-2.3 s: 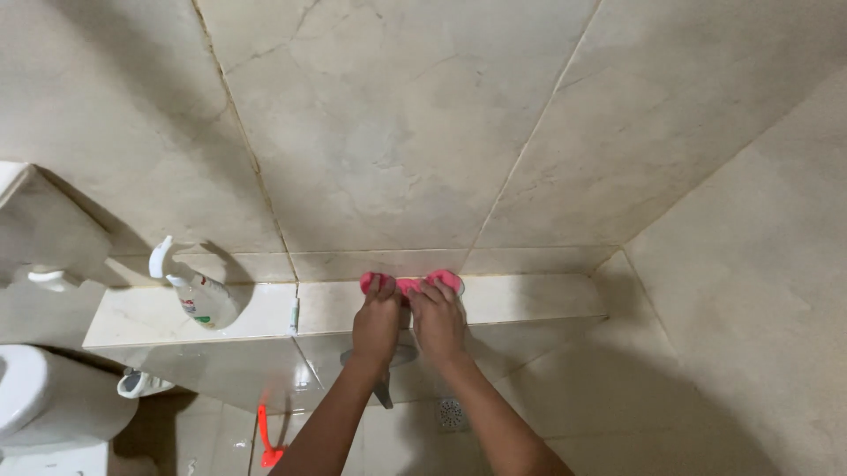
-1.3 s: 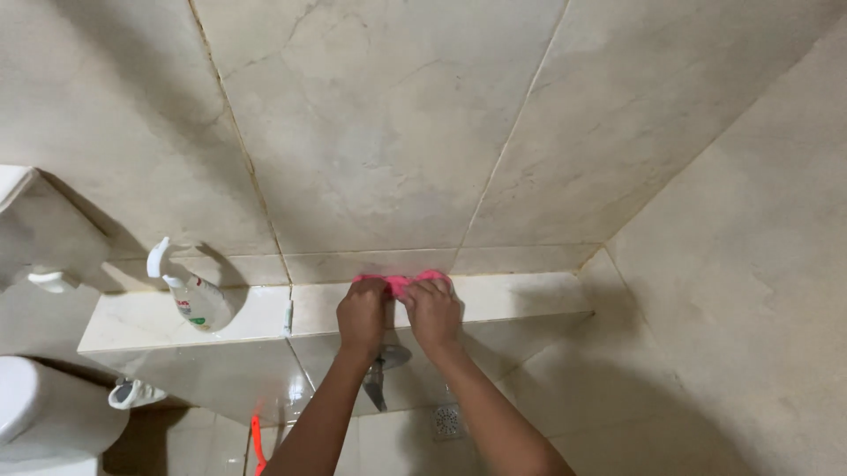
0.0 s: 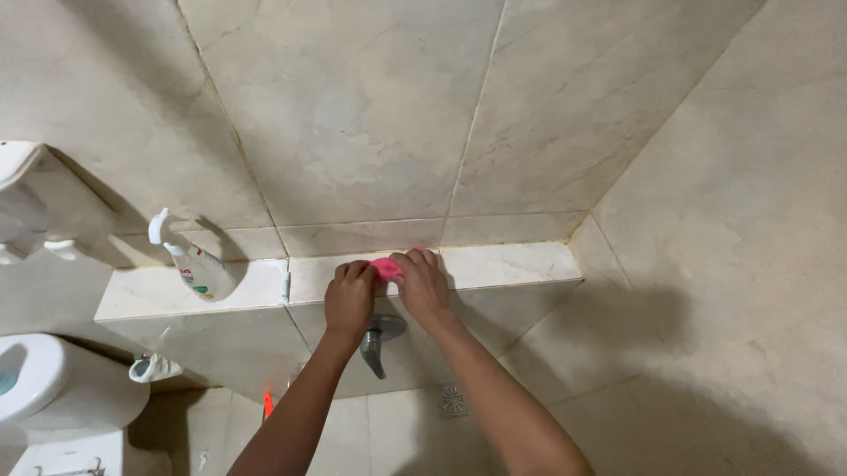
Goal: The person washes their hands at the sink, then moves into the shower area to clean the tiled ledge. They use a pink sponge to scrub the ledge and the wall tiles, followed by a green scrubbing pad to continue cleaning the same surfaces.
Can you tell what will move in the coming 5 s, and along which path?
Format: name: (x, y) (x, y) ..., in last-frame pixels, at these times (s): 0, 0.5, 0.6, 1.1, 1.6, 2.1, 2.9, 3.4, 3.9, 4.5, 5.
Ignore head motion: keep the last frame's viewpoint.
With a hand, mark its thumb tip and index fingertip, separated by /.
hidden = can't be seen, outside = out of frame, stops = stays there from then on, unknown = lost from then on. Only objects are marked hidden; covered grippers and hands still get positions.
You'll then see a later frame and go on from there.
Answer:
left hand: (367, 284)/(370, 272) (374, 261)/(372, 261) (374, 259)/(372, 259) (368, 268)/(369, 267) (373, 263)/(371, 262) (376, 257)/(373, 257) (353, 323)/(357, 302) (366, 306)/(360, 276) (364, 287)/(364, 265) (340, 279)/(341, 257) (336, 281)/(337, 274)
right hand: (396, 280)/(393, 263) (397, 260)/(390, 252) (398, 260)/(391, 253) (383, 271)/(387, 262) (387, 263)/(391, 258) (387, 256)/(392, 257) (372, 308)/(371, 291) (372, 295)/(371, 272) (375, 294)/(374, 262) (391, 288)/(390, 255) (394, 295)/(396, 272)

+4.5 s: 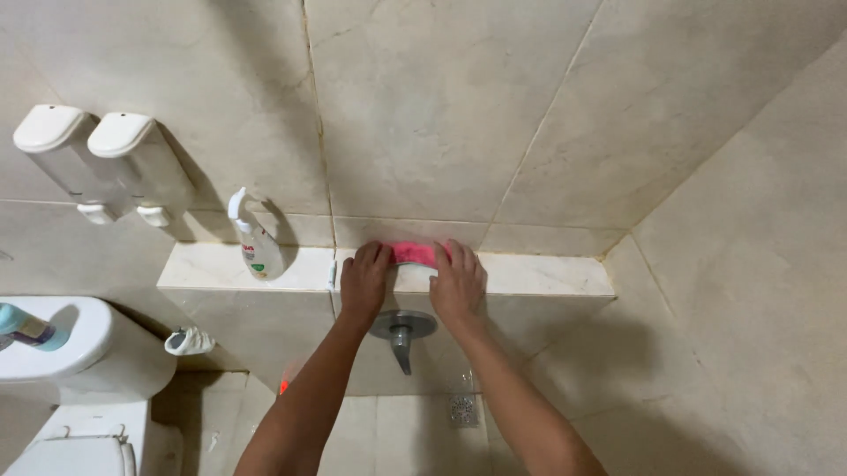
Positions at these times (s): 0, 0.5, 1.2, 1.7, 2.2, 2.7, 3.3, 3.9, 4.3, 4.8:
left hand: (381, 265)/(385, 244) (377, 267)/(378, 260) (387, 264)/(385, 236) (392, 255)/(390, 241) (417, 273)/(412, 247) (413, 260)/(409, 238) (418, 279)/(418, 253) (423, 268)/(422, 243) (418, 275)/(416, 244) (410, 280)/(402, 253)
right hand: (430, 278)/(433, 245) (433, 285)/(437, 263) (440, 248)/(446, 247) (442, 252)/(455, 231) (420, 279)/(423, 249) (424, 262)/(426, 249) (424, 270)/(423, 246) (423, 269)/(429, 241) (423, 278)/(429, 246) (445, 269)/(456, 235)

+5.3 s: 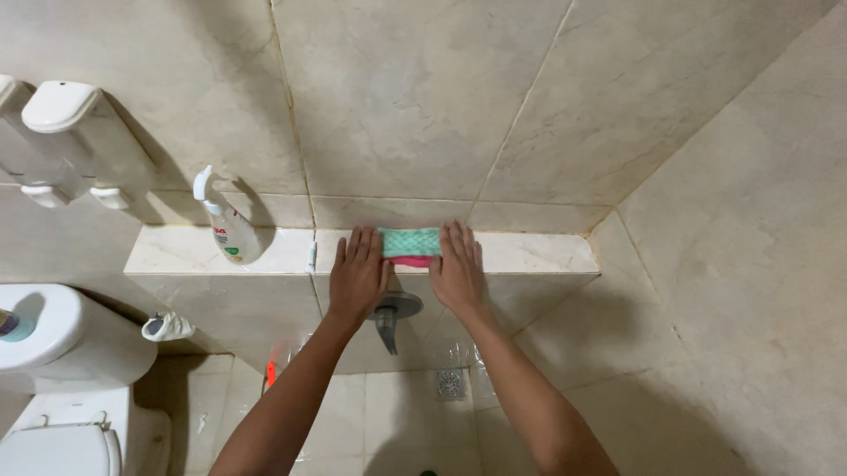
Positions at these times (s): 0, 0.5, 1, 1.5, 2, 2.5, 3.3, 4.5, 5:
left hand: (386, 259)/(373, 230) (405, 263)/(400, 231) (390, 260)/(374, 231) (377, 273)/(374, 240) (369, 275)/(378, 240) (384, 275)/(385, 241) (363, 286)/(365, 243) (399, 276)/(398, 240) (402, 267)/(395, 238)
right hand: (436, 257)/(446, 224) (407, 269)/(409, 231) (423, 270)/(434, 230) (430, 273)/(438, 232) (437, 280)/(437, 234) (430, 290)/(423, 243) (431, 282)/(431, 234) (405, 275)/(406, 239) (404, 273)/(403, 236)

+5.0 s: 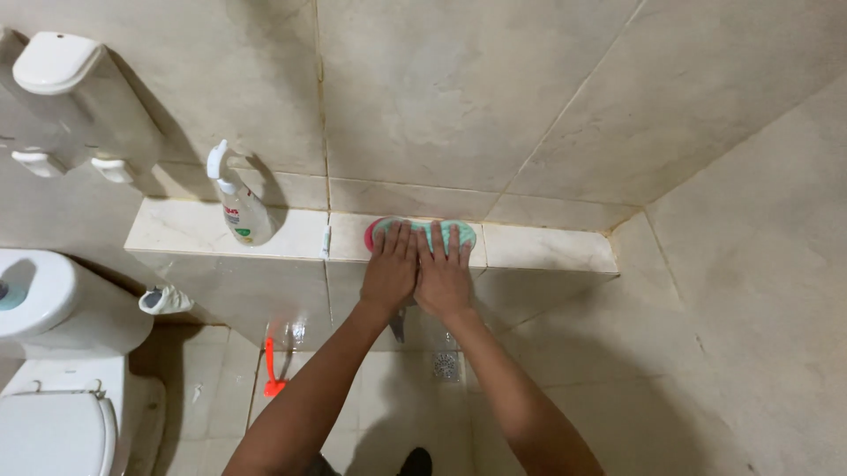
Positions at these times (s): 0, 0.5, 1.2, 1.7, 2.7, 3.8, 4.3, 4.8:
pink and green double-sided sponge: (421, 237) (420, 235) (412, 248) (463, 240) (384, 239) (508, 241) (425, 248) (405, 250)
left hand: (417, 262)/(412, 230) (415, 266)/(411, 232) (414, 278)/(408, 245) (461, 265)/(459, 235) (375, 268)/(376, 240) (496, 267)/(498, 238) (407, 281)/(411, 251) (403, 284)/(399, 252)
right hand: (419, 268)/(421, 230) (416, 278)/(422, 230) (415, 289)/(415, 246) (464, 278)/(469, 238) (387, 270)/(387, 235) (497, 266)/(502, 237) (411, 277)/(417, 246) (407, 277)/(407, 250)

